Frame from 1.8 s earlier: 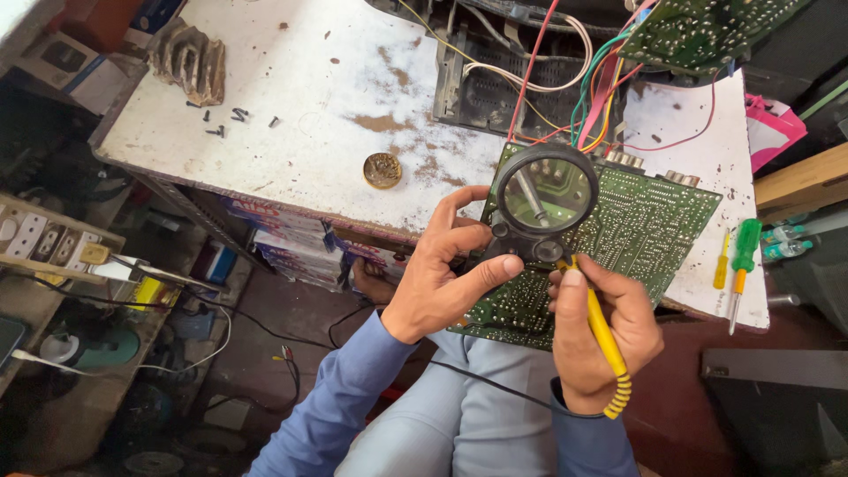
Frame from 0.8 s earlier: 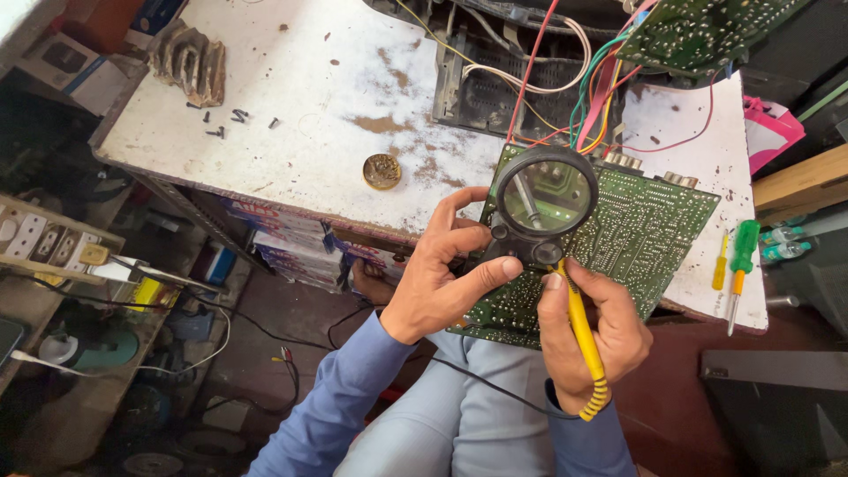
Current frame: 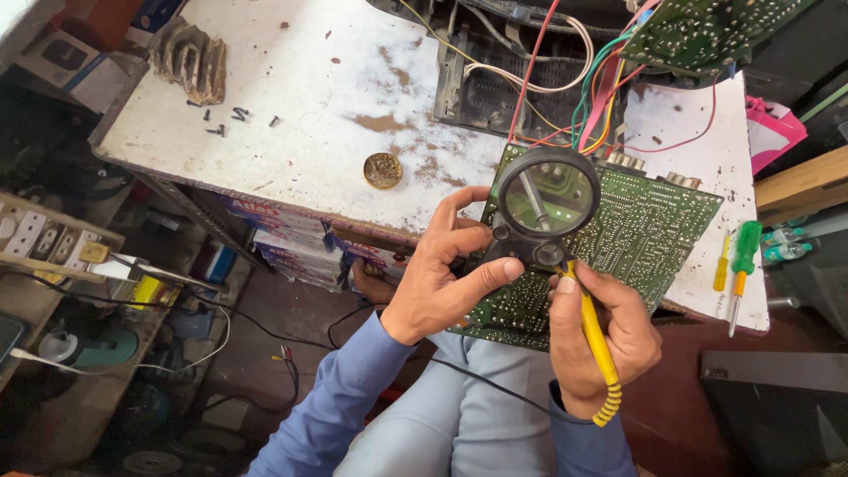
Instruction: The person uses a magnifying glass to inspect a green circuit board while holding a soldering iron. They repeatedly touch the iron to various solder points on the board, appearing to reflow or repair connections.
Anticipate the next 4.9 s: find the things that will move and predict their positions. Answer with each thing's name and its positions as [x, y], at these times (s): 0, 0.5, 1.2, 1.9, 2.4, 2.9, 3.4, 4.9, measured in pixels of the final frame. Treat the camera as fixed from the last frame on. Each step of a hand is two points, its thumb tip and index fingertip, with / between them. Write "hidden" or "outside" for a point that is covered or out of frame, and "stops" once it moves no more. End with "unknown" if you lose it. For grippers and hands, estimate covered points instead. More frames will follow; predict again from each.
right hand: [569, 280]/[581, 267] [560, 276]/[577, 264] [560, 276]/[577, 264] [564, 277]/[578, 266] [578, 284]/[587, 272] [590, 279]/[591, 270] [585, 282]/[587, 272] [564, 287]/[575, 272]

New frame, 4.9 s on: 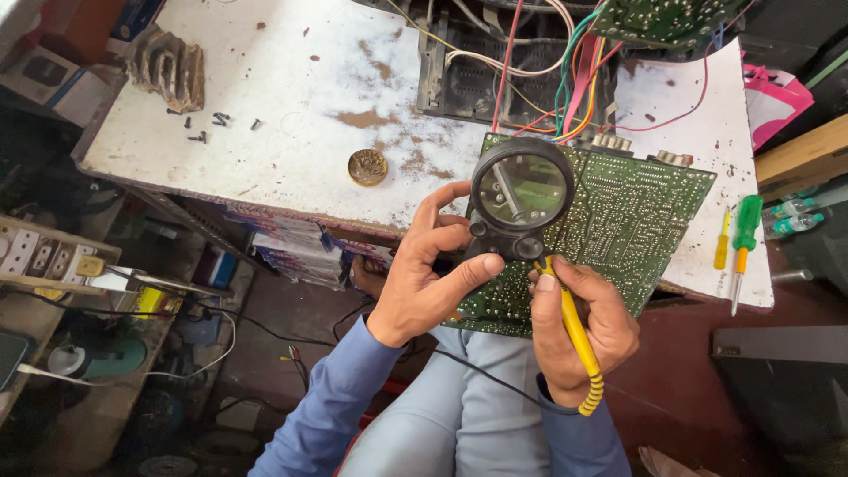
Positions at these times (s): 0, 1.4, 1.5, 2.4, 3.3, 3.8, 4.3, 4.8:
black magnifying glass: [518, 207] [511, 206] [512, 206] [510, 210] [512, 210] [347, 208] [276, 237] [431, 196]
yellow soldering iron: [562, 294] [575, 302] [573, 302] [559, 285] [561, 288] [502, 286] [419, 233] [567, 279]
left hand: [497, 268]/[471, 261] [495, 268]/[472, 261] [495, 268]/[472, 261] [494, 271]/[479, 260] [493, 271]/[481, 260] [359, 257]/[369, 253] [301, 273]/[313, 265] [426, 255]/[434, 242]
right hand: [548, 276]/[559, 260] [568, 291]/[577, 276] [564, 287]/[571, 273] [549, 274]/[555, 259] [552, 276]/[559, 260] [495, 273]/[500, 255] [398, 214]/[408, 209] [573, 265]/[573, 252]

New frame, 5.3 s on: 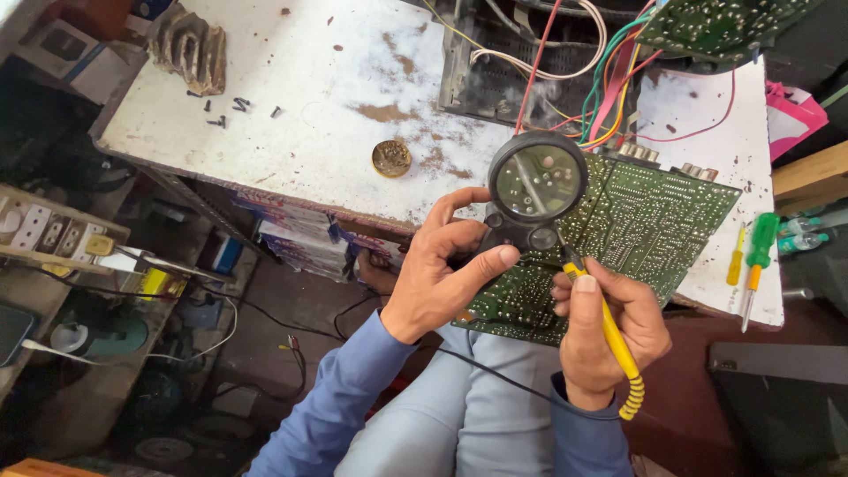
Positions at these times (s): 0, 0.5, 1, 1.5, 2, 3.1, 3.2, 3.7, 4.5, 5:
yellow soldering iron: [590, 293] [587, 291] [581, 292] [582, 293] [584, 294] [582, 295] [581, 295] [575, 300] [562, 303] [622, 307]
right hand: [589, 279]/[592, 266] [584, 275]/[586, 263] [572, 277]/[578, 263] [574, 275]/[581, 262] [576, 277]/[582, 264] [573, 278]/[578, 262] [570, 279]/[577, 265] [564, 280]/[575, 266] [548, 280]/[566, 267] [632, 303]/[638, 289]

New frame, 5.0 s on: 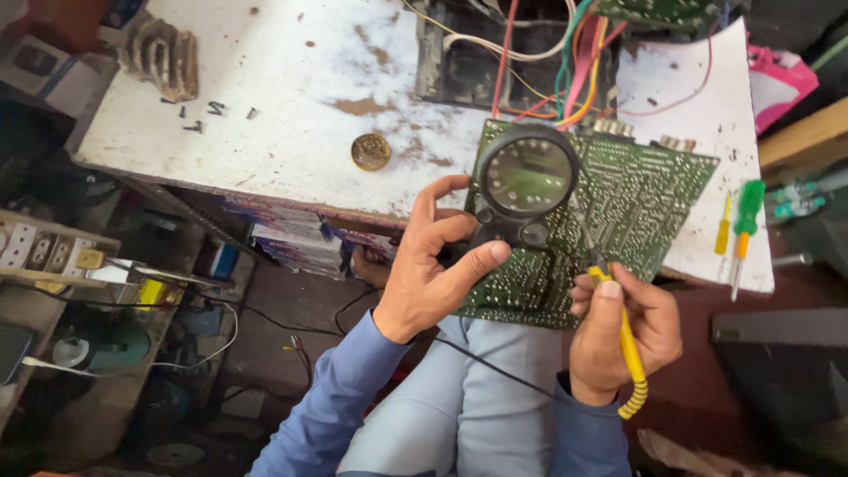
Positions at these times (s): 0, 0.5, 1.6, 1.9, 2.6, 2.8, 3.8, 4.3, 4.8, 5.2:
black magnifying glass: [522, 195] [581, 209] [594, 213] [596, 214] [598, 218] [594, 215] [537, 213] [335, 103] [329, 115] [337, 166]
yellow soldering iron: [607, 288] [657, 309] [647, 317] [651, 315] [757, 316] [789, 338] [762, 263] [738, 350] [537, 268] [486, 252]
small yellow screwdriver: [723, 228] [723, 228] [723, 228] [723, 228] [723, 228] [723, 228] [703, 252] [690, 268] [486, 253] [439, 231]
small round flux tin: [371, 151] [371, 151] [371, 151] [371, 151] [371, 151] [371, 151] [371, 151] [371, 151] [385, 176] [400, 219]
left hand: [503, 255]/[478, 247] [559, 266]/[522, 250] [570, 272]/[541, 253] [571, 273]/[540, 252] [573, 274]/[540, 256] [571, 274]/[541, 258] [526, 266]/[517, 250] [407, 171]/[354, 149] [395, 191]/[343, 165] [415, 232]/[362, 190]
right hand: [616, 283]/[621, 269] [669, 311]/[675, 298] [655, 311]/[657, 299] [659, 312]/[664, 301] [801, 357]/[767, 309] [803, 348]/[775, 312] [767, 246]/[759, 244] [695, 306]/[716, 301] [486, 266]/[509, 261] [446, 250]/[457, 245]

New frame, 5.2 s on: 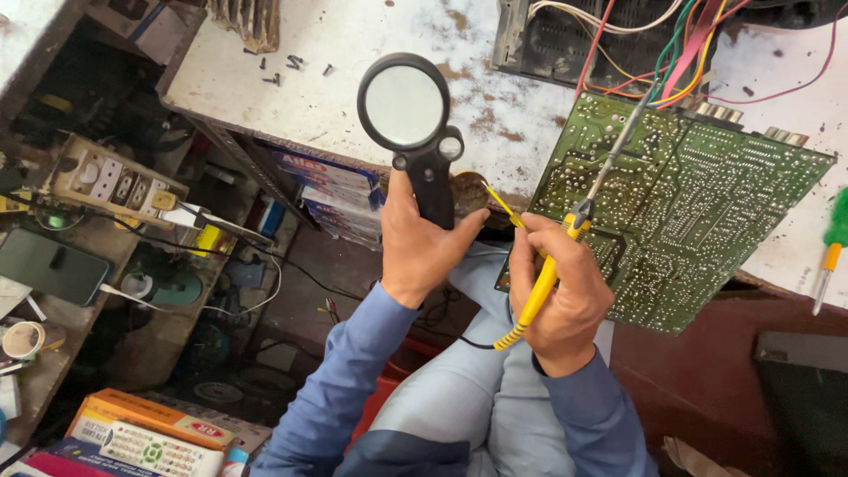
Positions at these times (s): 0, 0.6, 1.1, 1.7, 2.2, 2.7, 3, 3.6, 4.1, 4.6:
black magnifying glass: [413, 130] [444, 144] [442, 127] [418, 85] [697, 190] [712, 195] [710, 196] [711, 197] [708, 201] [706, 204]
yellow soldering iron: [566, 241] [567, 260] [632, 264] [767, 294] [821, 284] [831, 249] [804, 244] [801, 245] [794, 248] [791, 243]
small yellow screwdriver: [509, 212] [514, 222] [556, 231] [701, 236] [768, 236] [780, 174] [760, 179] [760, 179] [749, 185] [749, 185]
small round flux tin: [468, 193] [486, 217] [483, 197] [462, 151] stops
left hand: [484, 209]/[436, 159] [498, 228]/[459, 173] [491, 213]/[453, 168] [484, 164]/[434, 153] [662, 251]/[622, 231] [672, 257]/[638, 235] [670, 257]/[640, 238] [671, 258]/[639, 239] [668, 262]/[642, 241] [667, 265]/[648, 238]
right hand: [518, 234]/[535, 230] [518, 246]/[535, 249] [577, 248]/[604, 255] [710, 267]/[749, 277] [755, 246]/[808, 261] [756, 217]/[799, 236] [733, 208]/[778, 228] [732, 209]/[768, 231] [728, 213]/[764, 238] [733, 210]/[758, 232]

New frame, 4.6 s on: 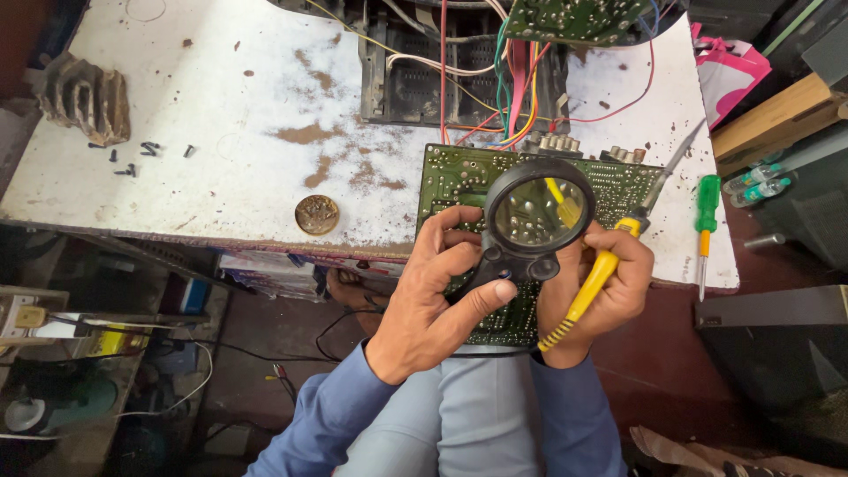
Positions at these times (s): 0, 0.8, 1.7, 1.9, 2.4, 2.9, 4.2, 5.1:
yellow soldering iron: [620, 242] [600, 230] [586, 238] [596, 241] [601, 234] [604, 237] [612, 253] [608, 255]
small yellow screwdriver: [562, 203] [537, 196] [531, 198] [541, 196] [540, 200] [544, 204] [559, 207] [564, 206]
left hand: [511, 295]/[496, 269] [496, 292]/[485, 271] [496, 291]/[477, 275] [498, 292]/[479, 276] [500, 294]/[487, 270] [501, 297]/[489, 270] [512, 302]/[501, 274] [512, 301]/[502, 274]
right hand: [569, 222]/[593, 237] [554, 219]/[575, 231] [535, 232]/[561, 232] [542, 225]/[570, 232] [556, 221]/[575, 234] [562, 226]/[581, 240] [561, 236]/[588, 249] [547, 239]/[584, 244]

